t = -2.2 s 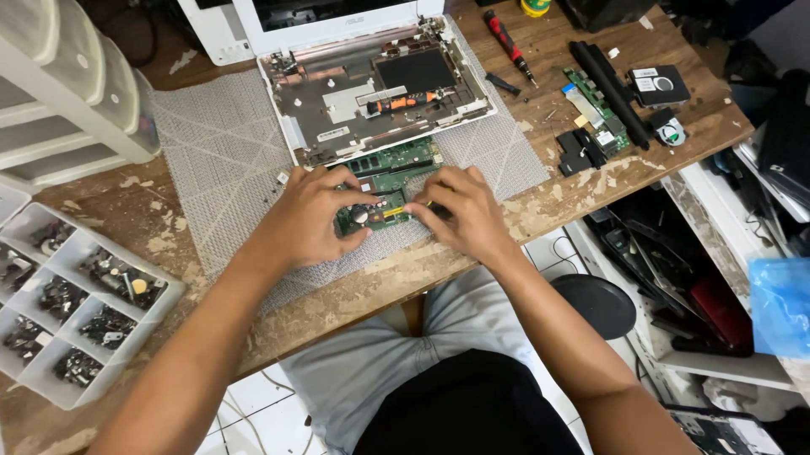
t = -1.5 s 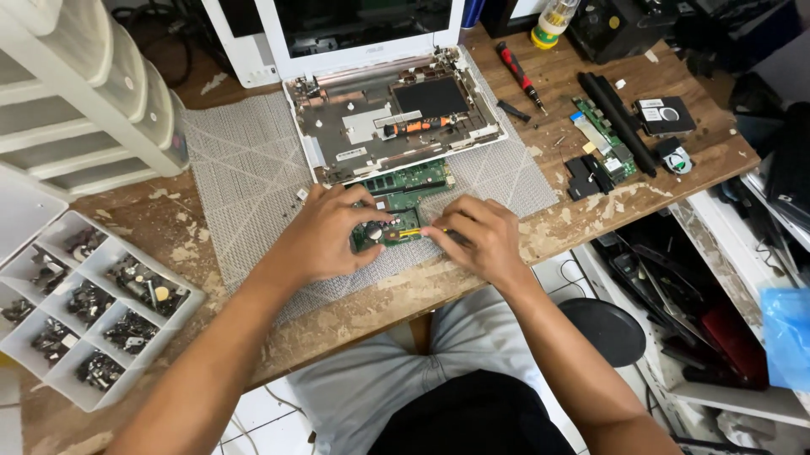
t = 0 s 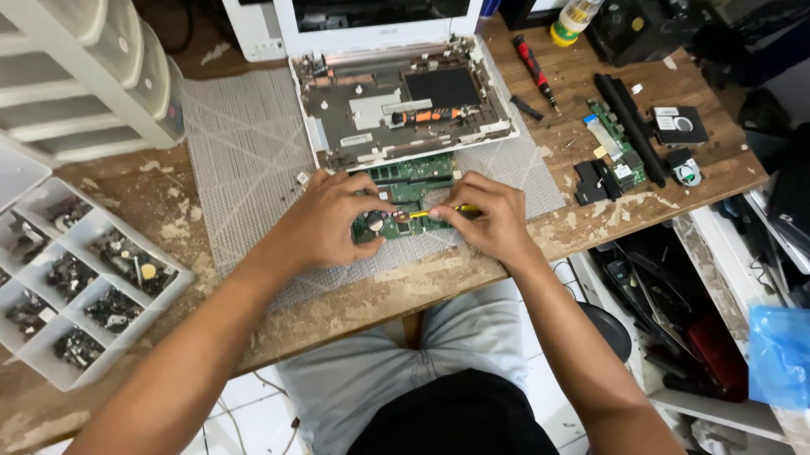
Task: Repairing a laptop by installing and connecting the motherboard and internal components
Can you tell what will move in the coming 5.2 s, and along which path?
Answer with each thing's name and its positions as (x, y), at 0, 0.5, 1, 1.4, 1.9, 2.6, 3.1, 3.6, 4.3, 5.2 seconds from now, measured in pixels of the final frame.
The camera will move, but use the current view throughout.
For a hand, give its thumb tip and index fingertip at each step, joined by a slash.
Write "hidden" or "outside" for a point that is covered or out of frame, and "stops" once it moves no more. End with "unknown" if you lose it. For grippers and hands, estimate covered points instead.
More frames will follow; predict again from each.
yellow-handled small brush: (440, 211) (442, 213) (446, 216) (454, 162) (397, 155) (406, 182) (403, 184) (399, 176) (399, 177) (430, 200)
left hand: (381, 245)/(389, 213) (378, 244)/(390, 208) (377, 245)/(387, 206) (378, 244)/(386, 203) (371, 216)/(380, 208) (371, 222)/(383, 213) (370, 220)/(388, 213) (372, 218)/(391, 213) (373, 218)/(387, 217) (393, 239)/(396, 216)
right hand: (430, 211)/(443, 214) (430, 211)/(444, 217) (431, 213)/(447, 217) (438, 181)/(447, 166) (400, 174)/(402, 178) (407, 201)/(401, 199) (408, 202)/(399, 203) (409, 204)/(404, 202) (409, 203)/(406, 200) (434, 207)/(432, 205)

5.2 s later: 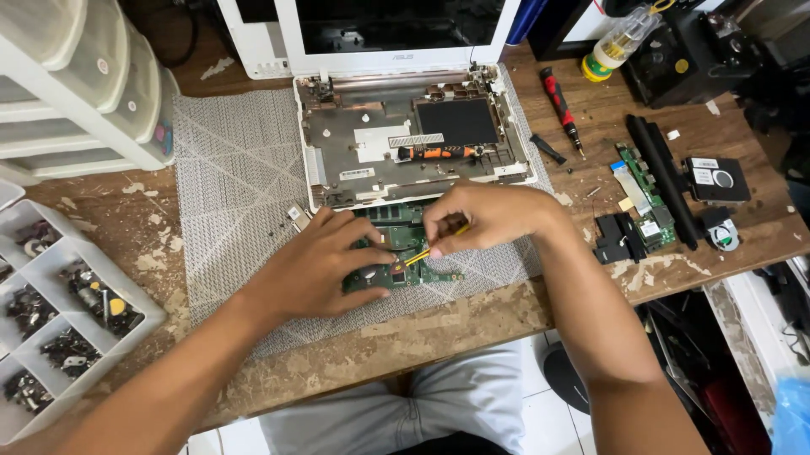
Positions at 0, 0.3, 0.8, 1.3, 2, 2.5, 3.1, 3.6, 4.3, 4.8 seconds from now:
yellow-handled small brush: (430, 249) (420, 259) (459, 262) (444, 246) (424, 245) (421, 255) (423, 250) (412, 247) (419, 250) (429, 229)
left hand: (385, 289)/(391, 263) (389, 294)/(394, 260) (388, 292)/(392, 273) (387, 292)/(402, 262) (385, 294)/(396, 266) (387, 295)/(393, 267) (387, 296)/(394, 266) (376, 290)/(394, 263) (369, 289)/(401, 246) (371, 287)/(399, 247)
right hand: (434, 258)/(432, 255) (435, 260)/(437, 264) (434, 269)/(442, 273) (441, 259)/(444, 259) (417, 255)/(424, 246) (411, 270)/(423, 259) (414, 260)/(428, 250) (401, 261)/(415, 250) (409, 258)/(425, 248) (424, 244)/(425, 236)

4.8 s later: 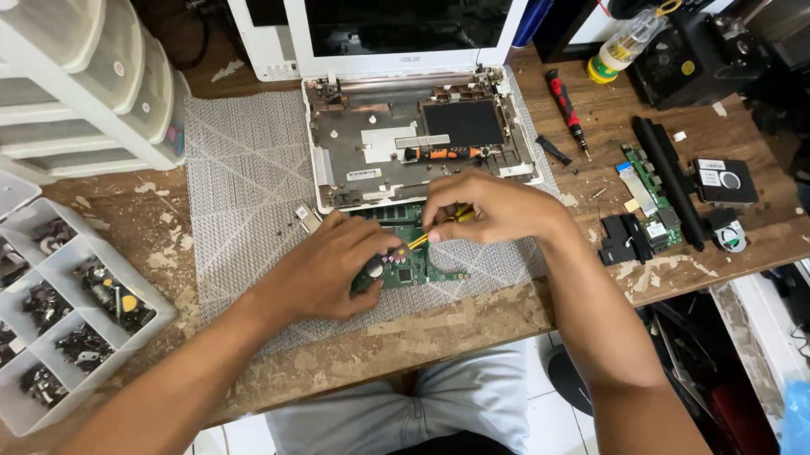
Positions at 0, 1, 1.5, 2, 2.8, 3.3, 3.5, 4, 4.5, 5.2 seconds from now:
yellow-handled small brush: (435, 230) (463, 261) (537, 209) stops
small black plastic strip: (553, 149) (553, 149) (553, 149) (550, 146) (545, 117) (416, 259) (414, 262) (422, 262) (425, 271) (428, 262)
left hand: (378, 287)/(405, 248) (393, 257)/(397, 249) (400, 287)/(410, 253) (409, 289)/(413, 277) (402, 286)/(398, 265) (397, 296)/(385, 264) (395, 296)/(383, 265) (395, 295)/(372, 271) (395, 295)/(367, 276) (393, 295)/(363, 279)
right hand: (430, 245)/(431, 237) (418, 262)/(417, 262) (470, 200)/(480, 193) (556, 165)/(559, 183) (535, 136)/(542, 120) (419, 271)/(417, 263) (413, 275)/(410, 272) (418, 277)/(415, 273) (426, 276)/(425, 273) (426, 277)/(432, 275)

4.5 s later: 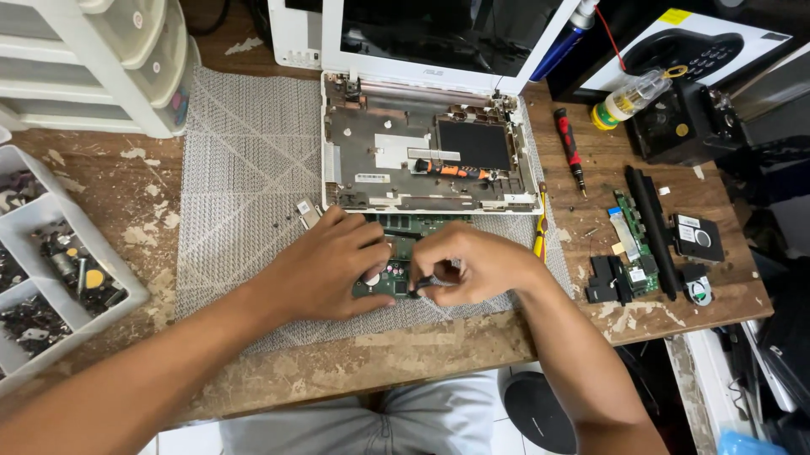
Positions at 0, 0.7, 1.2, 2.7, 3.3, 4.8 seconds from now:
small black plastic strip: (424, 283) (433, 275) (425, 280) (422, 291) (406, 277) (367, 281)
left hand: (390, 303)/(365, 280) (388, 304)/(361, 283) (387, 304)/(360, 283) (388, 305)/(362, 284) (386, 306)/(359, 284) (346, 303)/(342, 257)
right hand: (425, 289)/(425, 285) (428, 289)/(435, 288) (423, 294)/(430, 291) (415, 302)/(414, 299) (405, 290)/(401, 285) (366, 281)/(366, 281)

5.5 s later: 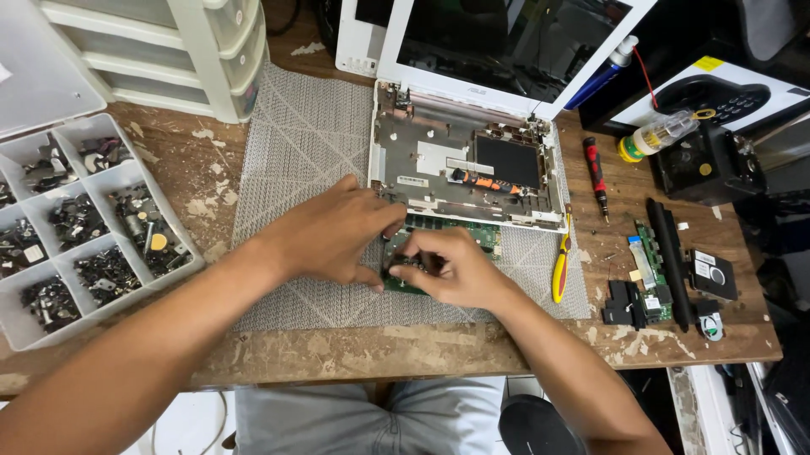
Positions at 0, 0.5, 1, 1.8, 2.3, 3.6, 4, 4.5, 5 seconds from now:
small black plastic strip: (408, 262) (428, 249) (429, 254) (430, 270) (435, 263) (430, 273) (428, 278) (424, 253) (426, 263)
left hand: (381, 297)/(395, 236) (379, 296)/(392, 240) (384, 297)/(391, 248) (389, 298)/(401, 251) (390, 298)/(401, 251) (392, 298)/(398, 252) (392, 297)/(399, 251) (399, 290)/(397, 253) (399, 286)/(399, 250)
right hand: (402, 264)/(405, 262) (422, 257)/(421, 255) (428, 264)/(428, 261) (433, 280)/(432, 276) (428, 272)/(430, 268) (424, 278)/(426, 276) (424, 283)/(428, 280) (432, 266)/(429, 246) (422, 274)/(417, 264)

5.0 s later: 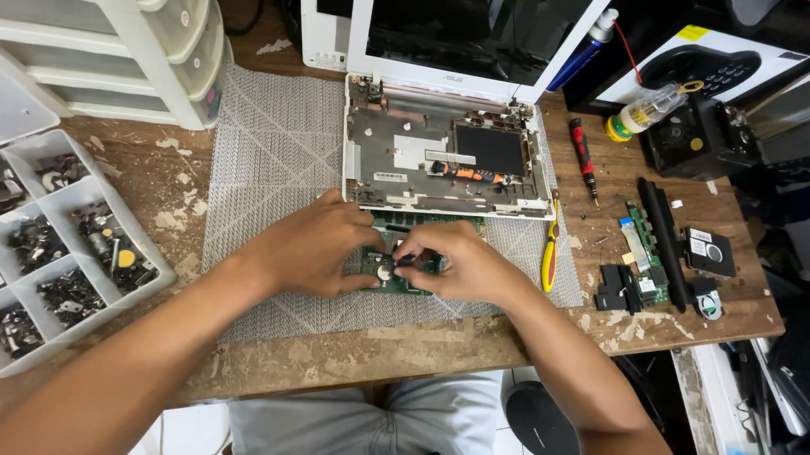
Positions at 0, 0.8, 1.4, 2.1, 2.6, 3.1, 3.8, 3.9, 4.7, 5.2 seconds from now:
right hand: (403, 273)/(396, 263) (395, 272)/(393, 266) (396, 276)/(393, 273) (423, 270)/(421, 270) (415, 265)/(413, 269) (414, 275)/(411, 275) (419, 275)/(414, 275) (418, 267)/(414, 268) (420, 267)/(413, 263) (419, 278)/(411, 274)

